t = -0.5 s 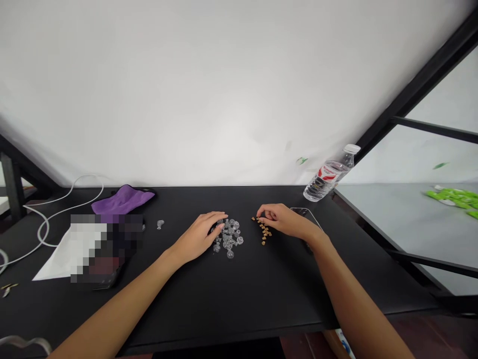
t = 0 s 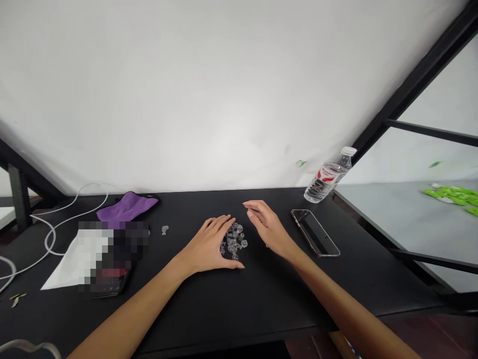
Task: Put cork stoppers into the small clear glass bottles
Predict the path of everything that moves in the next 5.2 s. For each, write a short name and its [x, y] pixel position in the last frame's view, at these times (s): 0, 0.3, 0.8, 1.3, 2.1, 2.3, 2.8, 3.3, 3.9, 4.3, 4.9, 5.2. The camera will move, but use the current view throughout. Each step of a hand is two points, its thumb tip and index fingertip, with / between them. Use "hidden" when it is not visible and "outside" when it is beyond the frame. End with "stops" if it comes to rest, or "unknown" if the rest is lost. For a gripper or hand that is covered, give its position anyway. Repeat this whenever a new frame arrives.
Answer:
pile of small clear glass bottles: [235, 240] [232, 241] [228, 237] [229, 236] [228, 236] [228, 235] [226, 235] [229, 239] [227, 238] stops
small cork stopper: hidden hidden hidden hidden hidden hidden [256, 220] [256, 220] [256, 221] [250, 212] [230, 218] [227, 220]
left hand: [242, 267]/[237, 218] [242, 267]/[235, 218] [236, 249]/[235, 221] [236, 247]/[236, 220] [236, 248]/[235, 220] [236, 248]/[234, 219] [217, 215]/[219, 208] [239, 248]/[245, 230] [235, 243]/[239, 238] [232, 236]/[234, 231] [219, 216]/[219, 218] [221, 217]/[221, 219]
right hand: [249, 212]/[242, 205] [234, 223]/[232, 211] [231, 212]/[227, 205] [234, 215]/[231, 207] [231, 218]/[231, 207] [233, 217]/[232, 207] [235, 216]/[232, 206] [257, 201]/[253, 201] [258, 217]/[259, 220] [250, 211]/[252, 209] [231, 218]/[234, 215] [228, 219]/[232, 216]

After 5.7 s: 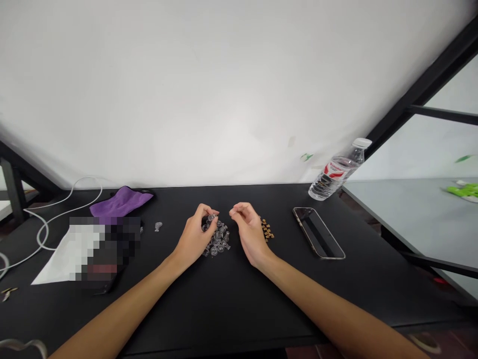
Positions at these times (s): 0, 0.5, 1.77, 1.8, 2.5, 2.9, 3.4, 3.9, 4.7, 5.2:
small clear glass bottle: [213, 217] [214, 220] [217, 215] [217, 215] [219, 218] [219, 218] [219, 221] [219, 220] [220, 218] [229, 220]
small cork stopper: [231, 213] [229, 214] [224, 215] [224, 215] [223, 217] [222, 218] [222, 221] [221, 219] [224, 217] [230, 218]
left hand: [218, 217]/[214, 216] [221, 221]/[218, 218] [218, 219]/[221, 213] [218, 219]/[221, 214] [220, 222]/[221, 218] [220, 222]/[221, 221] [218, 223]/[221, 224] [219, 223]/[221, 223] [223, 225]/[221, 211] [223, 228]/[227, 228]
right hand: [231, 211]/[236, 210] [229, 213]/[237, 210] [227, 216]/[233, 214] [227, 216]/[233, 214] [226, 218]/[228, 214] [225, 220]/[224, 219] [225, 220]/[224, 223] [225, 220]/[224, 223] [225, 219]/[225, 218] [232, 217]/[226, 217]

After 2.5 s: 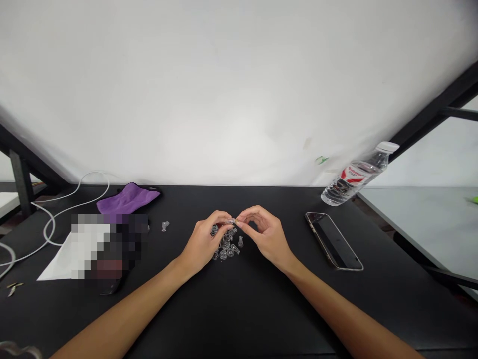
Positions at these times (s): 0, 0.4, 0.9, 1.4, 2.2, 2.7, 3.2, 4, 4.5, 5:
small cork stopper: hidden hidden hidden hidden hidden hidden hidden [262, 226] [251, 218] [236, 225]
left hand: [231, 226]/[231, 221] [230, 226]/[232, 224] [229, 227]/[232, 228] [229, 227]/[232, 227] [233, 229]/[232, 214] [233, 232]/[237, 232] [228, 229]/[234, 229] [224, 225]/[234, 221] [223, 222]/[230, 218] [230, 227]/[235, 222]
right hand: [238, 222]/[240, 218] [237, 224]/[236, 223] [237, 224]/[235, 227] [237, 225]/[235, 227] [237, 223]/[236, 222] [242, 221]/[236, 220] [256, 206]/[250, 207] [262, 224]/[264, 225] [253, 216]/[250, 217] [242, 224]/[240, 223]

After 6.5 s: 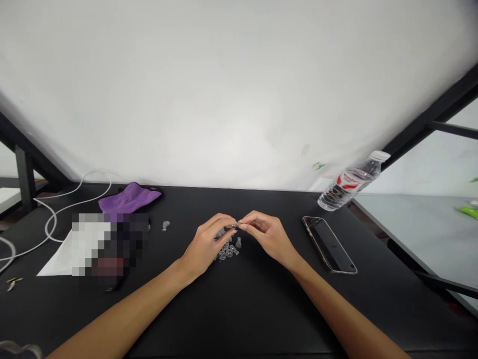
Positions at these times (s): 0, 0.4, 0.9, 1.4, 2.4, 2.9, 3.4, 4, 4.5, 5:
small clear glass bottle: [233, 225] [229, 224] [229, 225] [233, 217] [233, 217] [229, 212] [229, 216] [234, 223] stops
small cork stopper: [238, 223] [235, 223] [232, 222] [236, 215] [236, 215] [232, 211] [232, 217] [236, 221] stops
small cork stopper: hidden hidden hidden hidden [261, 220] hidden hidden hidden [237, 221] [236, 222]
left hand: [234, 234]/[240, 225] [230, 228]/[236, 222] [227, 228]/[237, 225] [229, 228]/[236, 227] [227, 227]/[235, 223] [220, 221]/[226, 216] [220, 220]/[226, 216] [222, 220]/[227, 216] [232, 225]/[233, 221] [233, 227]/[232, 222]
right hand: [241, 225]/[240, 226] [246, 222]/[243, 222] [238, 226]/[234, 224] [249, 216]/[243, 214] [262, 220]/[265, 222] [247, 210]/[233, 209] [245, 211]/[228, 214] [246, 210]/[240, 210] [238, 222]/[238, 217] [237, 224]/[241, 219]

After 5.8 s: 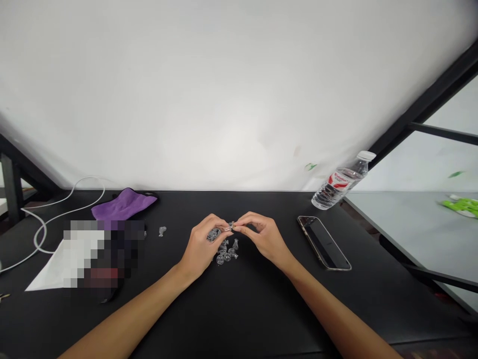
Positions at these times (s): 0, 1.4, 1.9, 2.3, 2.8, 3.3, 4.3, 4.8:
small cork stopper: [233, 226] [241, 229] [240, 233] stops
small cork stopper: hidden hidden hidden [268, 230] [239, 231] stops
left hand: [231, 232]/[230, 230] [236, 242]/[242, 239] [241, 251]/[243, 251] [240, 251]/[241, 252] [228, 232]/[233, 227] [230, 234]/[234, 228] [229, 236]/[235, 240] [231, 238]/[239, 239]
right hand: [235, 227]/[234, 229] [244, 227]/[243, 228] [267, 220]/[271, 225] [267, 227]/[272, 230] [242, 233]/[242, 232] stops

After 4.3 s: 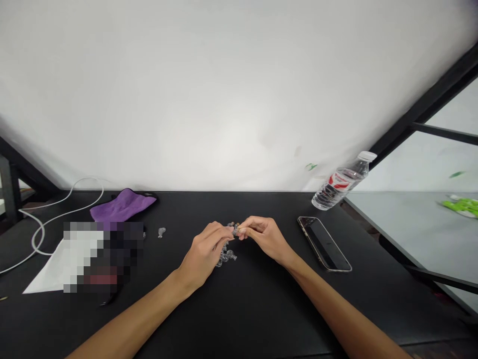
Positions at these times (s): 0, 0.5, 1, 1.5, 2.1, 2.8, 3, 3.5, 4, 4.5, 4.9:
small clear glass bottle: hidden hidden hidden hidden hidden hidden [224, 241] [230, 234] stops
small cork stopper: hidden hidden hidden hidden hidden hidden [269, 232] [246, 229] [236, 233] stops
left hand: [229, 237]/[235, 241] [231, 239]/[239, 240] [230, 234]/[235, 236] [233, 236]/[236, 233] [225, 234]/[225, 236] [226, 245]/[225, 245] [227, 243]/[224, 242] [233, 236]/[229, 232] [233, 236]/[232, 234] [234, 239]/[235, 236] [234, 239]/[235, 237]
right hand: [238, 229]/[239, 233] [240, 232]/[239, 231] [240, 231]/[238, 233] [239, 234]/[237, 232] [241, 244]/[242, 244] [269, 226]/[274, 230] [270, 231]/[273, 233] [249, 229]/[248, 227] [239, 236]/[236, 235] [242, 237]/[234, 237] [238, 233]/[236, 235]

